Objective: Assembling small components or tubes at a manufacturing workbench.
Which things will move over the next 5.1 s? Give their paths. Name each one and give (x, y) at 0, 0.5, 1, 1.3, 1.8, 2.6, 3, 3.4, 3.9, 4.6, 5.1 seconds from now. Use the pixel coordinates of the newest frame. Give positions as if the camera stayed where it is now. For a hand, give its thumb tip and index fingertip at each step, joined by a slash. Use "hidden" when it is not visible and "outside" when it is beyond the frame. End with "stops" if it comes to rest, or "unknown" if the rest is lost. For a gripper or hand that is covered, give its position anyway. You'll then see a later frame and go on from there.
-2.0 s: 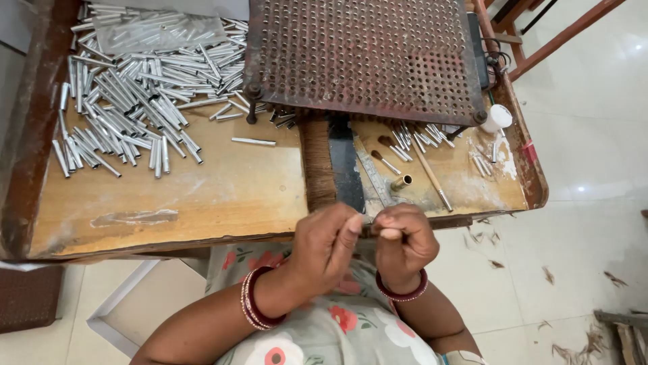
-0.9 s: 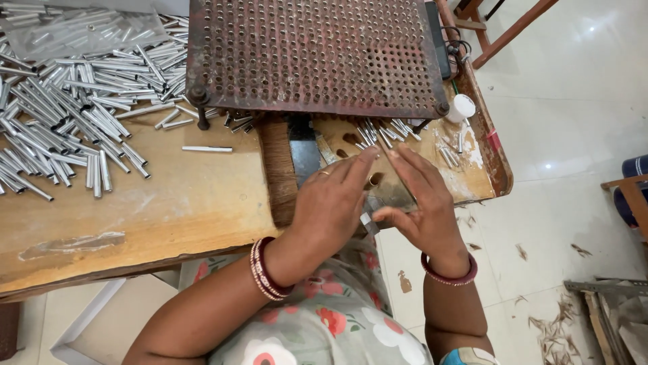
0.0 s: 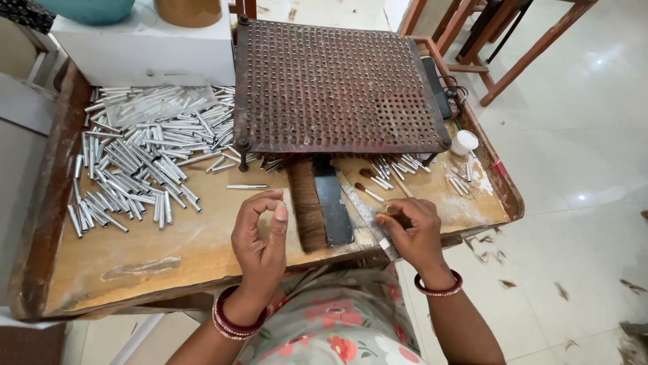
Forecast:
small brass cylinder cup: (392, 211) (396, 209) (385, 209) (378, 209) stops
silver ferrule tube: hidden hidden hidden hidden hidden hidden hidden hidden (365, 267) (354, 253) (352, 258)
tuft of brown bristles: hidden hidden hidden (390, 209) (377, 238) (363, 249) (362, 249) (384, 240) (377, 245) (367, 253) (365, 255)
left hand: (282, 209)/(280, 207) (279, 211)/(280, 210) (281, 216)/(281, 214) (320, 224)/(316, 213) (368, 234)/(367, 245) (349, 244)/(349, 251) (347, 245)/(340, 244) (214, 169)/(215, 163) (357, 264)/(359, 259) (340, 255)/(342, 245) (340, 259)/(341, 250)
right hand: (381, 215)/(391, 204) (379, 214)/(393, 206) (383, 204)/(391, 199) (395, 205)/(396, 206) (391, 242)/(387, 235) (356, 261)/(361, 240) (365, 246)/(371, 244) (387, 241)/(392, 233) (380, 247)/(379, 242) (374, 254)/(372, 247) (360, 256)/(368, 250)

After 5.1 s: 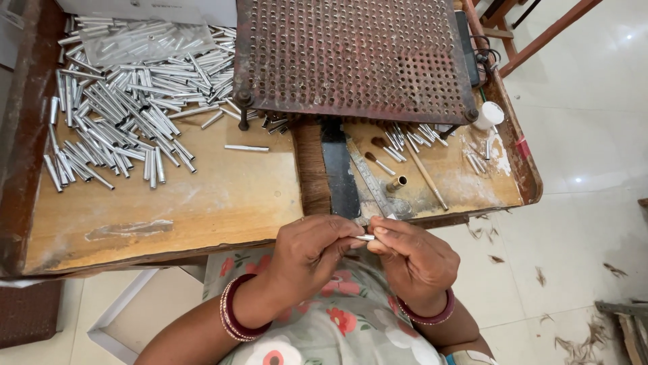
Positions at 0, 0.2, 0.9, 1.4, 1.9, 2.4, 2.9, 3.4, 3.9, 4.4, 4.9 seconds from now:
wooden stick with metal tip: (426, 174) (426, 174) (426, 174) (426, 174) (435, 186) (375, 231) (417, 171) (414, 182) stops
silver ferrule tube: (364, 237) (364, 239) (360, 237) (349, 229) (316, 193) (322, 194) (349, 217) (368, 248) (370, 250) (386, 252) (407, 258)
tuft of brown bristles: (378, 234) (378, 234) (377, 236) hidden hidden hidden (344, 211) (355, 220) (366, 229) (377, 238) (398, 241)
left hand: (350, 237)/(353, 228) (349, 240)/(351, 231) (357, 244)/(352, 234) (349, 234)/(350, 223) (310, 199)/(314, 188) (318, 201)/(323, 194) (354, 227)/(352, 223) (352, 235)/(357, 235) (352, 237)/(358, 234) (375, 257)/(371, 243) (370, 283)/(364, 265)
right hand: (373, 236)/(383, 230) (370, 251)/(377, 234) (375, 298)/(382, 218) (372, 238)/(372, 226) (446, 209)/(451, 202) (392, 243)/(402, 237) (411, 211)/(418, 199) (374, 258)/(377, 244) (371, 265)/(377, 253) (379, 263)/(394, 250) (414, 258)/(410, 247)

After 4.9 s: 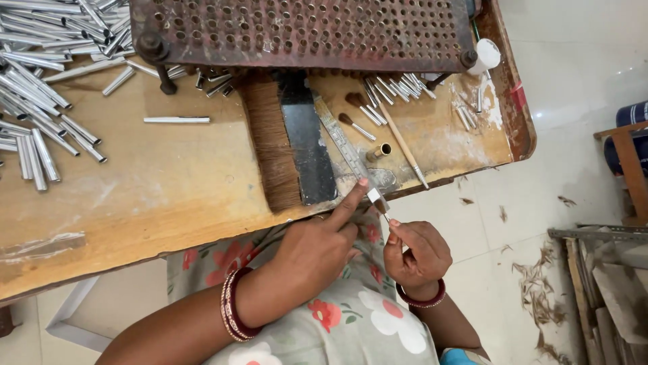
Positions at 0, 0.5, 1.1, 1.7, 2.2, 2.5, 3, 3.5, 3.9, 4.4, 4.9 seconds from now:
silver ferrule tube: (391, 225) (373, 235) (377, 112) stops
tuft of brown bristles: (381, 207) (374, 215) (358, 96) stops
tuft of brown bristles: hidden hidden hidden hidden hidden (296, 190) (333, 218) (402, 170) (396, 160) hidden hidden
left hand: (351, 258)/(344, 240) (376, 242)/(372, 236) (279, 191)/(265, 152) (268, 215)/(227, 151) (275, 211)/(270, 191) (278, 204)/(271, 196) (328, 223)/(318, 225) (352, 193)/(340, 175) (378, 164)/(395, 117) (369, 171)/(385, 118) (272, 168)/(261, 179)
right hand: (400, 230)/(396, 220) (373, 246)/(379, 253) (387, 154)/(402, 134) (307, 213)/(314, 199) (288, 193)/(293, 186) (304, 185)/(307, 178) (339, 215)/(346, 214) (417, 169)/(414, 164) (403, 149)/(399, 150) (371, 209)/(405, 144) (374, 161)/(386, 146)

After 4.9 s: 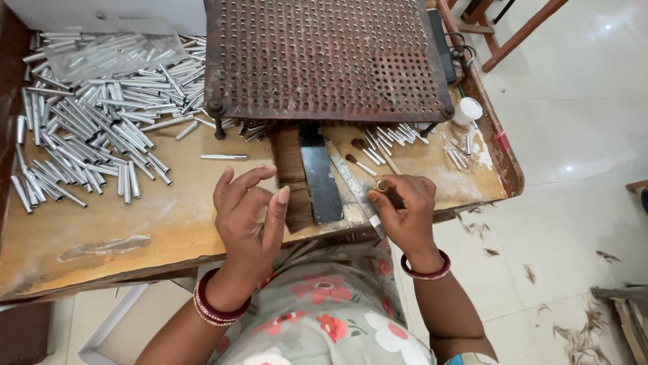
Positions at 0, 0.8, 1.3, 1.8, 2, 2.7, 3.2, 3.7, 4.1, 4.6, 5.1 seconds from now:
silver ferrule tube: hidden hidden hidden hidden hidden hidden (320, 223) (342, 239) (339, 244) (338, 244) (338, 237)
tuft of brown bristles: hidden hidden (381, 181) (374, 221) (374, 229) (380, 222) (349, 222) (356, 238) (357, 240) (357, 244) hidden
left hand: (286, 192)/(278, 201) (274, 191)/(263, 184) (283, 196)/(272, 186) (362, 227)/(360, 222) (360, 230)/(355, 233) (188, 133)/(183, 123) (312, 229)/(315, 215) (328, 244)/(335, 230) (329, 246)/(334, 235) (329, 251)/(332, 239) (338, 249)/(335, 233)
right hand: (370, 194)/(380, 181) (367, 190)/(382, 183) (382, 171)/(389, 170) (393, 222)/(388, 218) (390, 242)/(380, 211) (389, 224)/(393, 213) (366, 227)/(361, 219) (367, 238)/(363, 229) (351, 251)/(355, 234) (367, 280)/(385, 219) (354, 254)/(357, 237)

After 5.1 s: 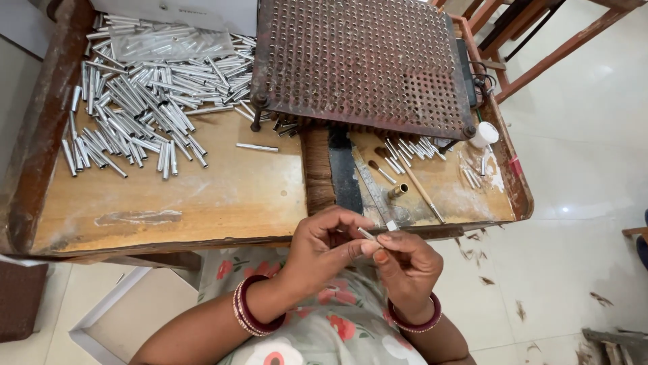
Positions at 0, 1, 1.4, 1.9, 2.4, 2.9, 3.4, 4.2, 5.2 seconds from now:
wooden stick with metal tip: (421, 187) (378, 235) (426, 193) (423, 184) stops
silver ferrule tube: (369, 235) (327, 200) (340, 211) (381, 251) (375, 257) (378, 253) (414, 252) (406, 264) hidden
tuft of brown bristles: hidden hidden (326, 200) (341, 213) (356, 226) (370, 239) (412, 236) (397, 246) hidden
left hand: (369, 246)/(368, 231) (327, 206)/(329, 204) (340, 216)/(342, 217) (381, 258)/(378, 244) (360, 239)/(365, 241) (374, 259)/(372, 255) (386, 271)/(382, 247) (393, 262)/(392, 251) (351, 228)/(331, 170)
right hand: (382, 254)/(385, 239) (395, 246)/(403, 240) (432, 214)/(437, 204) (378, 258)/(386, 237) (379, 266)/(384, 255) (371, 261)/(378, 255) (412, 257)/(422, 250) (402, 265)/(417, 263) (361, 225)/(366, 216)

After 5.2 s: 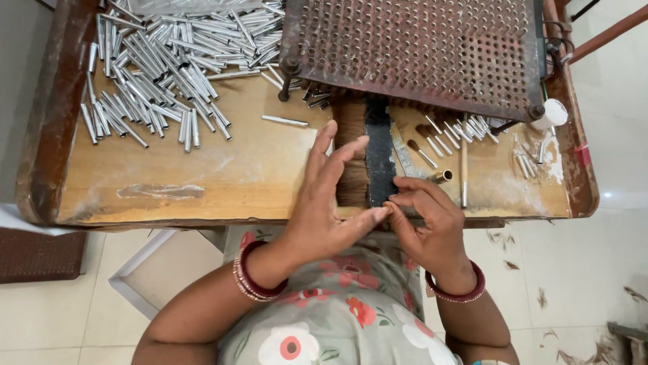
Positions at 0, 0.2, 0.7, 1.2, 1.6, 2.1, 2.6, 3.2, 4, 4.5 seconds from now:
small brass cylinder cup: (440, 177) (440, 177) (440, 177) (440, 177) (440, 177) (440, 177) (440, 177) (445, 180) (450, 184) (456, 187)
tuft of brown bristles: hidden hidden hidden (381, 182) (396, 213) (403, 215) (466, 190) (449, 182) hidden hidden
left hand: (381, 211)/(361, 142) (346, 195)/(331, 135) (340, 200)/(338, 174) (344, 200)/(342, 190) (390, 212)/(378, 217) (397, 214)/(390, 222) (440, 199)/(433, 165) (426, 188)/(455, 144) (348, 161)/(341, 163) (347, 167)/(341, 163)
right hand: (389, 205)/(396, 195) (380, 201)/(391, 189) (354, 187)/(358, 180) (391, 186)/(397, 181) (391, 217)/(403, 205) (429, 210)/(460, 185) (480, 186)/(477, 182) (446, 186)/(448, 173) (434, 187)/(445, 173) (432, 186)/(452, 181)

